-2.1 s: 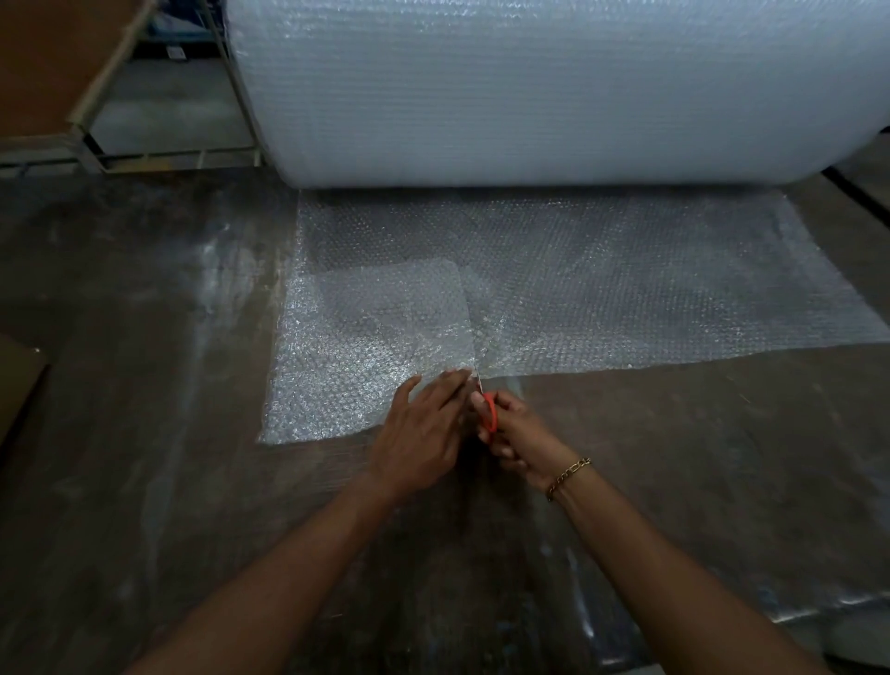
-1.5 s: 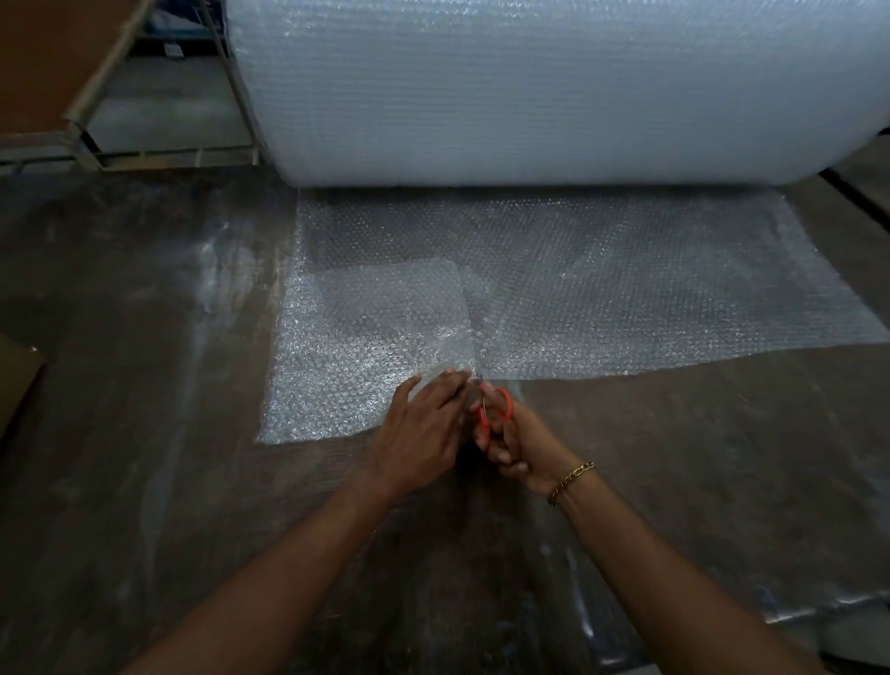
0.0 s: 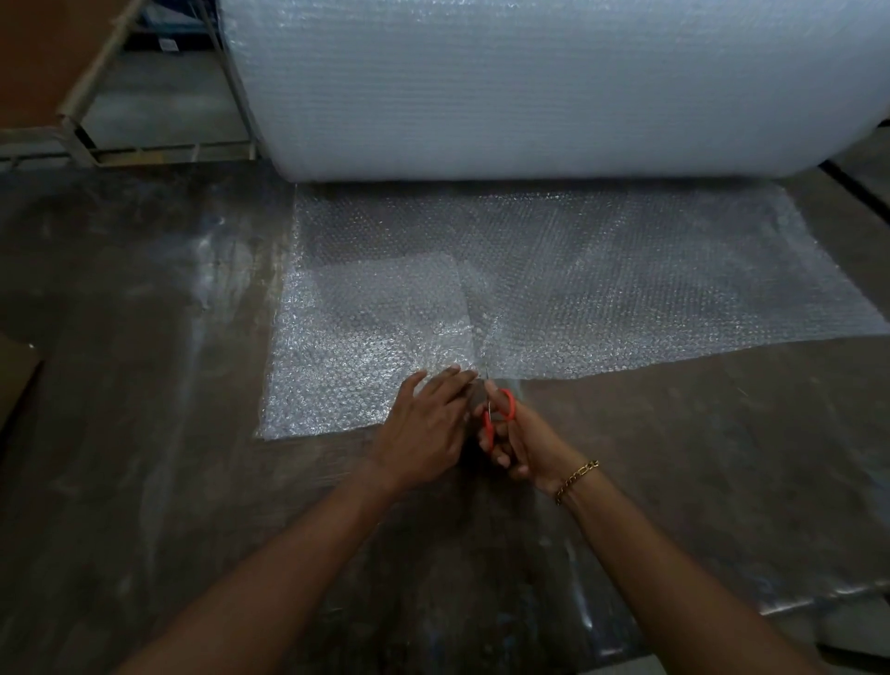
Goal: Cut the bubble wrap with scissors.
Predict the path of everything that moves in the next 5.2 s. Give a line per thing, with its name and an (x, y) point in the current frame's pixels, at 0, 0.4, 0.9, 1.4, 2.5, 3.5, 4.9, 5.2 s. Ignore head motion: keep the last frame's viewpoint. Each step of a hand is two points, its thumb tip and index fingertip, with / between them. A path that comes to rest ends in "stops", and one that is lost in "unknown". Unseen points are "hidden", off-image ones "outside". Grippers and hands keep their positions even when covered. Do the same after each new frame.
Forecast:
red-handled scissors: (495, 411) (489, 409) (488, 406) (491, 412) (493, 418) (483, 391) (478, 378) (480, 375)
left hand: (462, 417)/(472, 391) (462, 420)/(474, 391) (458, 424)/(474, 391) (460, 423)/(474, 390) (454, 418)/(466, 380) stops
right hand: (484, 382)/(472, 417) (476, 382)/(469, 412) (472, 379)/(469, 406) (475, 385)/(470, 418) (480, 390)/(475, 421) (470, 356)/(459, 398) (458, 343)/(460, 378) (457, 342)/(464, 378)

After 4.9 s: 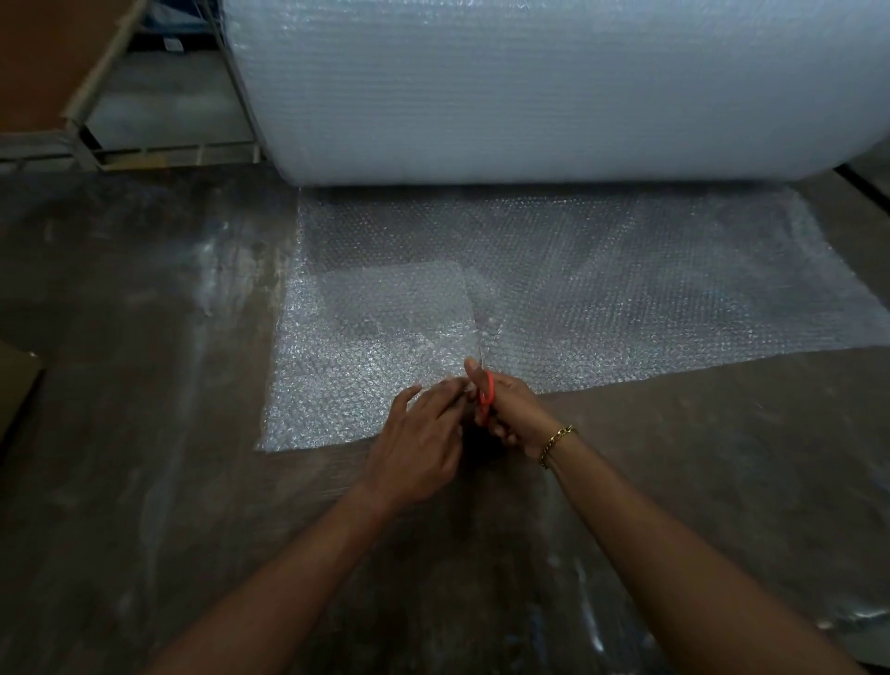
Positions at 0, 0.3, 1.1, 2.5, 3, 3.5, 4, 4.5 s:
red-handled scissors: (485, 391) (487, 388) (485, 380) (485, 370) (487, 360) (492, 361) (482, 357) (490, 372)
right hand: (465, 355)/(467, 390) (464, 354)/(471, 391) (460, 347)/(468, 384) (456, 344)/(479, 374) (458, 326)/(476, 370) (465, 329)/(482, 377) (455, 322)/(471, 370) (467, 335)/(477, 385)

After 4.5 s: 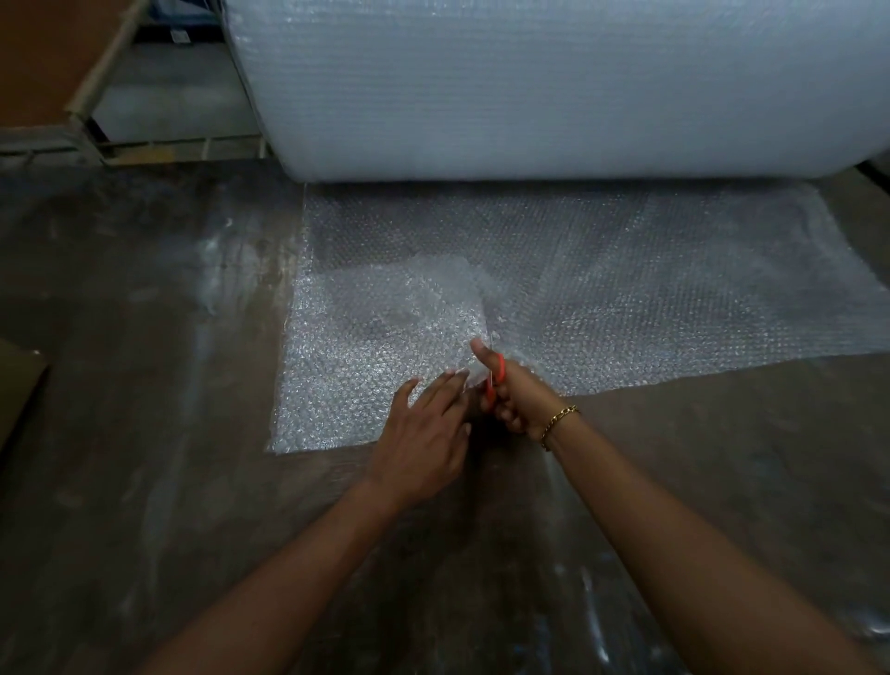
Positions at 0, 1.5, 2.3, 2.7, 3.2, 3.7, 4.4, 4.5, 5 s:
right hand: (472, 338)/(482, 389) (465, 328)/(473, 377) (465, 331)/(481, 379) (466, 331)/(480, 387) (457, 335)/(478, 371) (465, 333)/(483, 386) (466, 343)/(473, 391) (465, 338)/(470, 385) (461, 345)/(482, 387)

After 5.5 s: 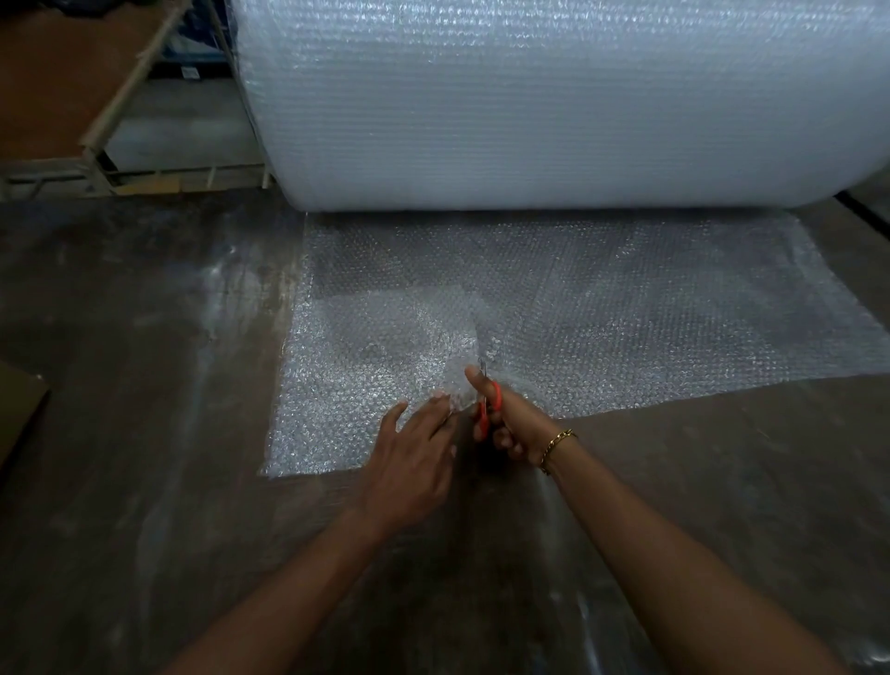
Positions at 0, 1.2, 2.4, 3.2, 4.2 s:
red-handled scissors: (488, 402) (494, 409) (484, 449) (529, 443) (488, 422)
left hand: (447, 449)/(453, 412) (453, 455)/(462, 421) (483, 408)/(475, 427) (514, 465)/(495, 422) (485, 396)/(459, 376)
right hand: (467, 365)/(476, 415) (467, 379)/(471, 420) (480, 460)/(493, 455) (525, 440)/(530, 439) (484, 405)/(479, 425)

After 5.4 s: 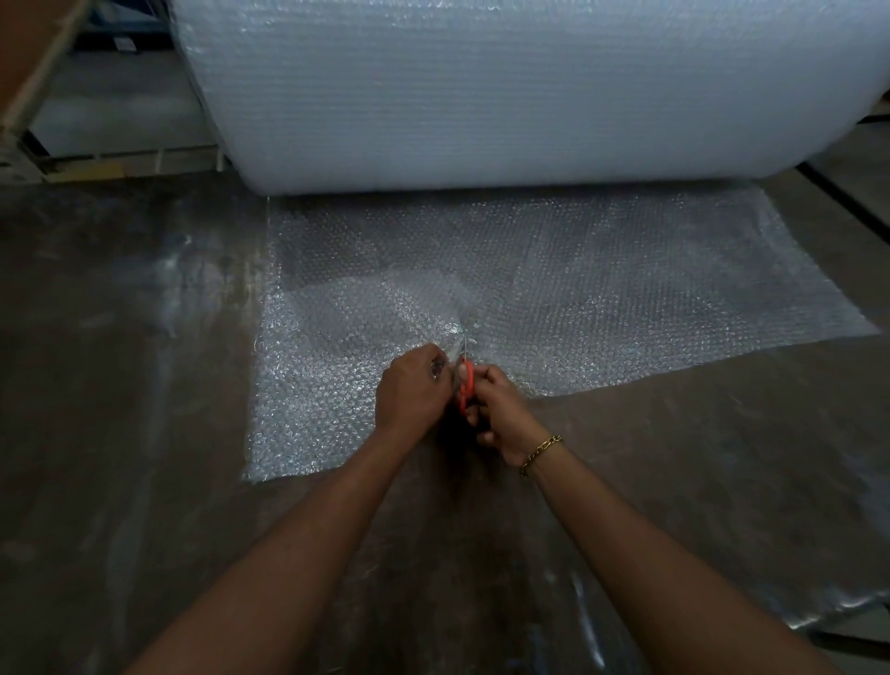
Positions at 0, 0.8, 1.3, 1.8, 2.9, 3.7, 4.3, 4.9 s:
red-handled scissors: (466, 379) (469, 402) (464, 388) (465, 395) (467, 365) (467, 359) (468, 363) (469, 369)
right hand: (459, 366)/(460, 377) (465, 378)/(456, 400) (456, 366)/(454, 384) (453, 385)/(457, 396) (456, 339)/(461, 361) (452, 335)/(465, 356) (453, 352)/(461, 361) (454, 341)/(455, 362)

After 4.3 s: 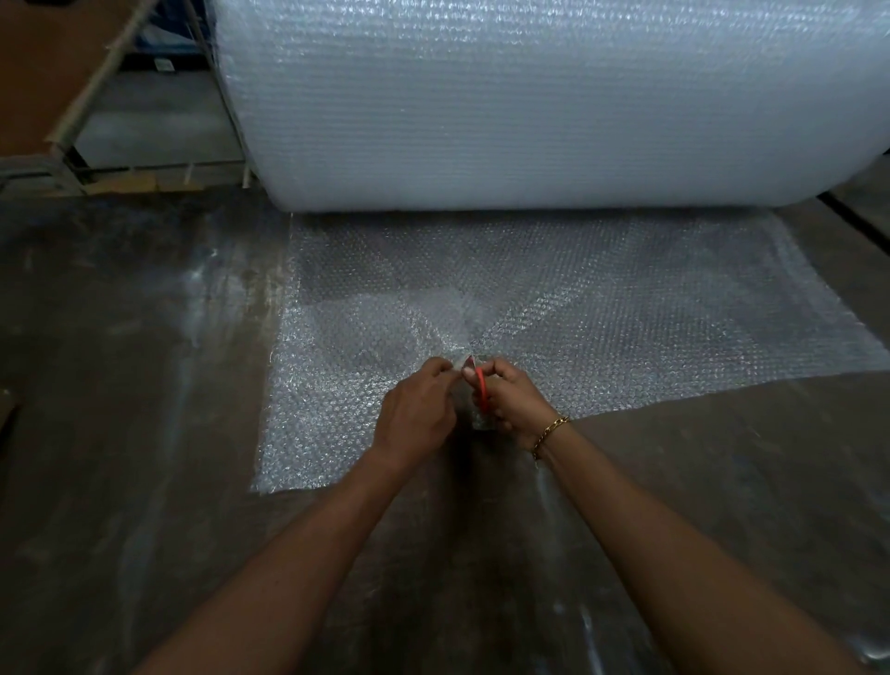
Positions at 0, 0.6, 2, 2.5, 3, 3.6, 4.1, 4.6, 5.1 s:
right hand: (465, 372)/(473, 380) (466, 361)/(466, 382) (469, 375)/(467, 397) (466, 389)/(474, 398) (466, 356)/(465, 378) (462, 356)/(463, 376) (461, 376)/(468, 385) (460, 350)/(461, 370) (460, 360)/(467, 371)

